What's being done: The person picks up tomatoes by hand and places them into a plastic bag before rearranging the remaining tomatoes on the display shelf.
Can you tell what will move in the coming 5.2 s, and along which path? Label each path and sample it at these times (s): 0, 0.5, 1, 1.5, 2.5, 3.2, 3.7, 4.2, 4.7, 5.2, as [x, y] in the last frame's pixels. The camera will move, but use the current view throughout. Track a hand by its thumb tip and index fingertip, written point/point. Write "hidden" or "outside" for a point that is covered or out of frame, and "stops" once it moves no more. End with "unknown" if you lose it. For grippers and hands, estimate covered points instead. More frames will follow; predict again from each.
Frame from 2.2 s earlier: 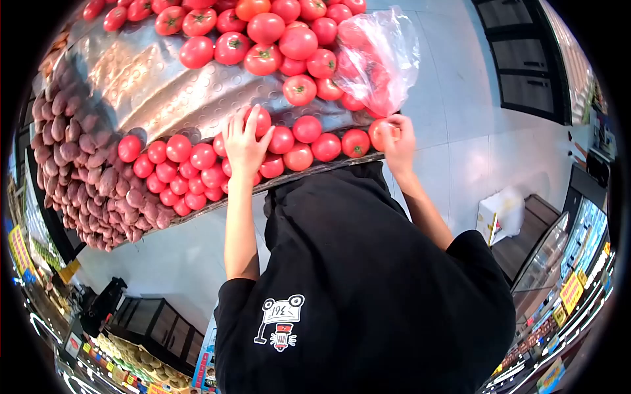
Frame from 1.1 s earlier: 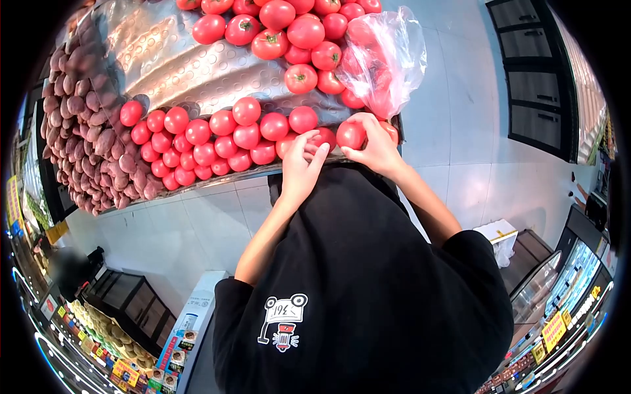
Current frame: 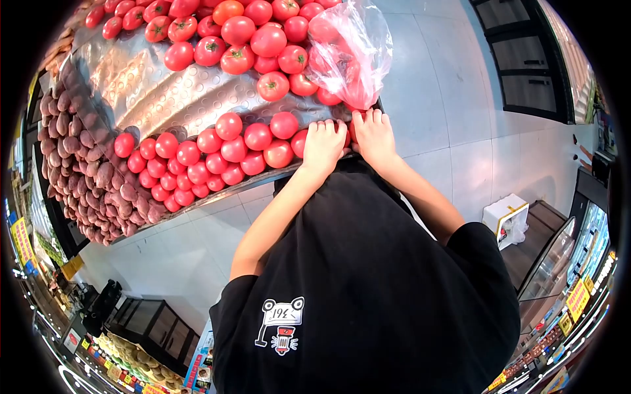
red tomato: [273, 87] [273, 87] [273, 87] [273, 87] [273, 87] [273, 87] [273, 87] [273, 87] [273, 87] [264, 96]
left hand: [342, 148]/[338, 125] [346, 140]/[344, 126] [345, 143]/[344, 128] [345, 147]/[346, 127] [348, 136]/[351, 113] [346, 145]/[347, 125] [332, 164]/[319, 131] [330, 161]/[316, 133] [318, 157]/[304, 140] [262, 163]/[247, 147]
right hand: [358, 140]/[359, 117] [360, 146]/[353, 118] [363, 144]/[357, 122] [367, 149]/[363, 120] [359, 149]/[361, 118] [357, 144]/[358, 118] [354, 158]/[353, 123] [358, 144]/[374, 113] [290, 107]/[268, 97] [273, 109]/[250, 95]

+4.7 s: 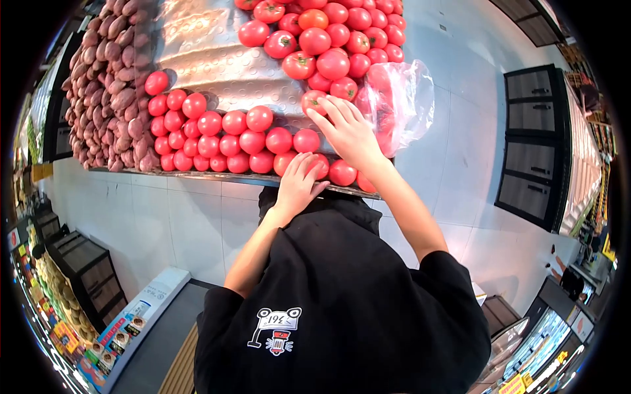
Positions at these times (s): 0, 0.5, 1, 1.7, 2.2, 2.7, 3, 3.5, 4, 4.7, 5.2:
clear plastic bag of tomatoes: [396, 104] [396, 104] [396, 104] [396, 104] [388, 104] [396, 96] [407, 102] [406, 121] [239, 167] [192, 169] [227, 164]
red tomato: [314, 102] [305, 109] [338, 156] stops
left hand: [324, 183]/[320, 163] [276, 165]/[271, 145] [288, 162]/[292, 145] [315, 157]/[318, 135] [337, 159]/[331, 135] [350, 153]/[346, 113] [380, 159]/[373, 107] [396, 163]/[381, 96] [276, 161]/[250, 117] [169, 158]/[179, 146] [240, 170]/[240, 161]
right hand: [327, 129]/[314, 111] [308, 123]/[296, 102] [323, 156]/[348, 143] [335, 158]/[340, 139] [390, 123]/[395, 126] [416, 99]/[410, 117] [434, 105]/[424, 113] [424, 133]/[408, 132] [210, 238]/[244, 220] [299, 134]/[309, 124] [325, 118]/[356, 105]

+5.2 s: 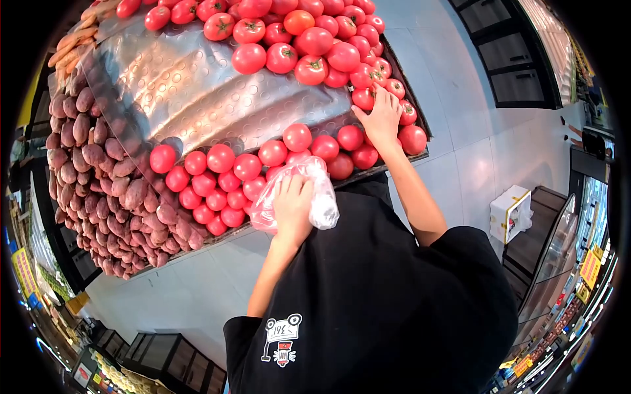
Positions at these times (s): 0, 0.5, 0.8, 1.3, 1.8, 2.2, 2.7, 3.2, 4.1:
clear plastic bag of tomatoes: [294, 195] [299, 195] [305, 193] stops
red tomato: [342, 56] [342, 56] [342, 56] [342, 58] [349, 68] [352, 69] [325, 121] [320, 129] [339, 118]
red tomato: [315, 41] [315, 41] [315, 41] [315, 41] [315, 41] [315, 41] [323, 49] [286, 123] [322, 127]
left hand: [315, 194]/[310, 186] [342, 207]/[328, 170] [330, 231]/[313, 168] [307, 141]/[293, 112] [304, 127]/[297, 108] [325, 79]/[336, 52] [338, 58]/[332, 29] [307, 133]/[273, 98] [333, 137]/[332, 111]
right hand: [354, 108]/[375, 84] [356, 109]/[374, 83] [355, 95]/[382, 72] [338, 74]/[340, 41] [345, 83]/[352, 50] [349, 83]/[357, 49] [331, 134]/[330, 104] [324, 141]/[325, 105] [355, 128]/[353, 106]

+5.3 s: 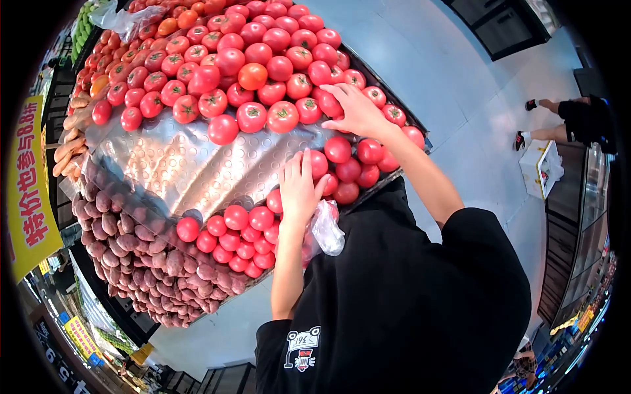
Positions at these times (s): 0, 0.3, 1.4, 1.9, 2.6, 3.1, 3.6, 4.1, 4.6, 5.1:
clear plastic bag of tomatoes: [323, 230] [323, 230] [304, 236] [302, 240] [294, 253] [308, 240] [302, 230] [296, 238] [297, 230] [293, 232]
red tomato: [314, 164] [313, 165] [293, 180] stops
red tomato: [330, 101] [331, 103] [333, 153] stops
left hand: [326, 177]/[306, 149] [320, 180]/[301, 154] [261, 202]/[238, 189] [320, 241]/[311, 239] [279, 287]/[284, 301] [249, 248]/[237, 245] [243, 229]/[222, 223] [302, 257]/[301, 258] [309, 247]/[306, 245] [316, 240]/[301, 242]
right hand: [328, 123]/[323, 87] [332, 118]/[322, 89] [321, 210]/[327, 207] [326, 251]/[312, 246] [298, 258]/[292, 253] [313, 241]/[308, 238] [306, 216]/[297, 214] [305, 239]/[302, 233] [313, 223]/[312, 218] [312, 240]/[296, 222]

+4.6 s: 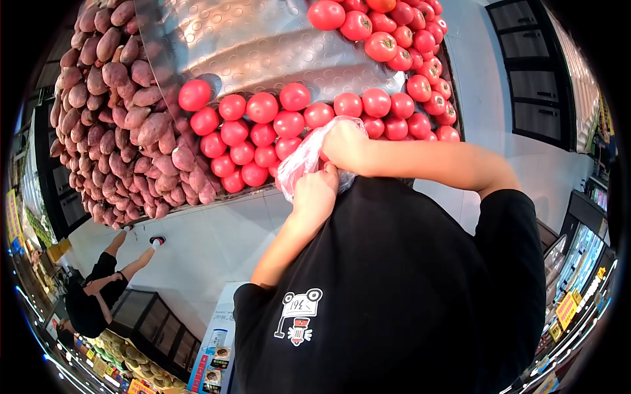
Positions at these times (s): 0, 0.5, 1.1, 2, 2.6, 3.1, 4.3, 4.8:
clear plastic bag of tomatoes: [314, 158] [313, 157] [317, 155] [326, 153] [319, 153] [332, 152] [328, 145] [315, 154]
red tomato: hidden [340, 158] [341, 161] [323, 89] stops
red tomato: hidden hidden hidden hidden hidden [329, 141] [353, 79] [357, 79]
left hand: [328, 179]/[325, 176] [339, 175]/[320, 170] [335, 175]/[326, 155] [330, 170]/[332, 160] [325, 164]/[326, 154] [327, 160]/[320, 118] [314, 162]/[291, 154] [284, 158]/[278, 154]
right hand: [342, 157]/[342, 152] [345, 171]/[340, 144] [349, 173]/[341, 146] [325, 105]/[322, 74] [349, 132]/[341, 107] [329, 169]/[331, 117] [350, 95]/[358, 63] [317, 168]/[305, 157]

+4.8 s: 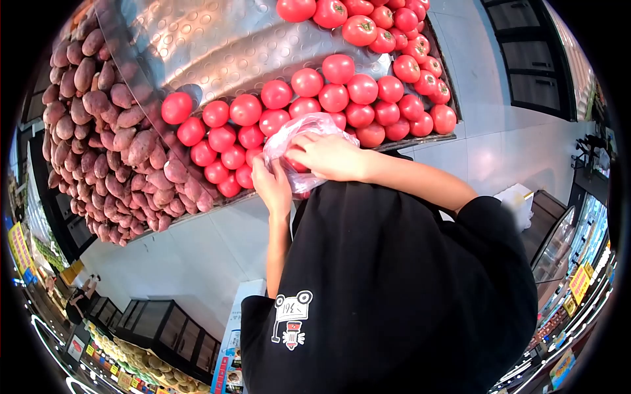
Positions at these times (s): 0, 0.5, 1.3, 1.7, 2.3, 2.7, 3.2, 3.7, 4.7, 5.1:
clear plastic bag of tomatoes: [306, 150] [293, 154] [302, 148] [305, 167] [303, 156] [297, 157] [299, 157] [306, 150] [303, 149] [291, 159]
red tomato: [298, 160] [298, 154] [199, 92] stops
red tomato: hidden hidden hidden hidden hidden hidden hidden [297, 127] [228, 82] [228, 82]
left hand: [275, 157]/[268, 154] [268, 160]/[263, 156] [268, 159]/[268, 163] [270, 161]/[270, 162] [264, 165]/[265, 164] [256, 177]/[261, 171] [263, 168]/[268, 168] [279, 163]/[275, 158] [300, 173]/[301, 166] [288, 176]/[286, 158]
right hand: [307, 165]/[294, 154] [304, 173]/[284, 143] [204, 109]/[180, 87] [235, 161]/[226, 145] [311, 178]/[298, 171] [327, 169]/[296, 167] [325, 172]/[303, 159] [299, 146]/[288, 112] [232, 99]/[218, 71] [232, 97]/[217, 64]

